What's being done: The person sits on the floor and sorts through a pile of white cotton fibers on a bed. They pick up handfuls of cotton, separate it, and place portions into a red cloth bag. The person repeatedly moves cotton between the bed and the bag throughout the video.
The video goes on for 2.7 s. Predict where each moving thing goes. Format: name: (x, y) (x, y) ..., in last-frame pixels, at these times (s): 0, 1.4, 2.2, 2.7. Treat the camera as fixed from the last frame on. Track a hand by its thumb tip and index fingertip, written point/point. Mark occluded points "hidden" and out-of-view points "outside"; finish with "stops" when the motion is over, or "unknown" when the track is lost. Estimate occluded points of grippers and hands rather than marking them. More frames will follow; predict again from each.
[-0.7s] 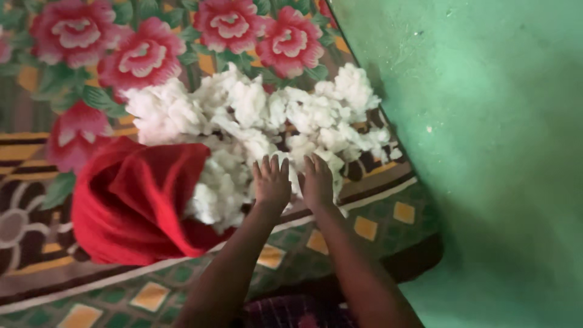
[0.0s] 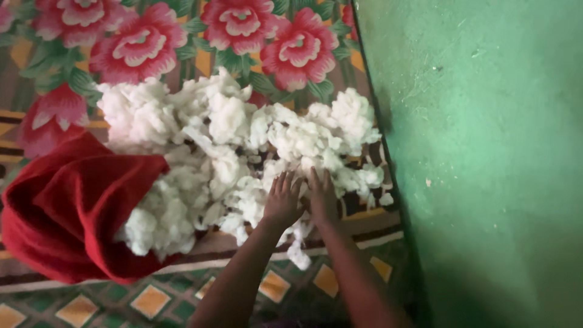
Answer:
clump of white cotton: (302, 178) (297, 181) (304, 189) (302, 166)
left hand: (303, 205)/(299, 178) (268, 175)/(259, 164) (292, 194)/(288, 185) (256, 166)/(249, 159)
right hand: (310, 188)/(313, 167) (319, 192)/(320, 184) (311, 201)/(311, 194) (343, 178)/(341, 177)

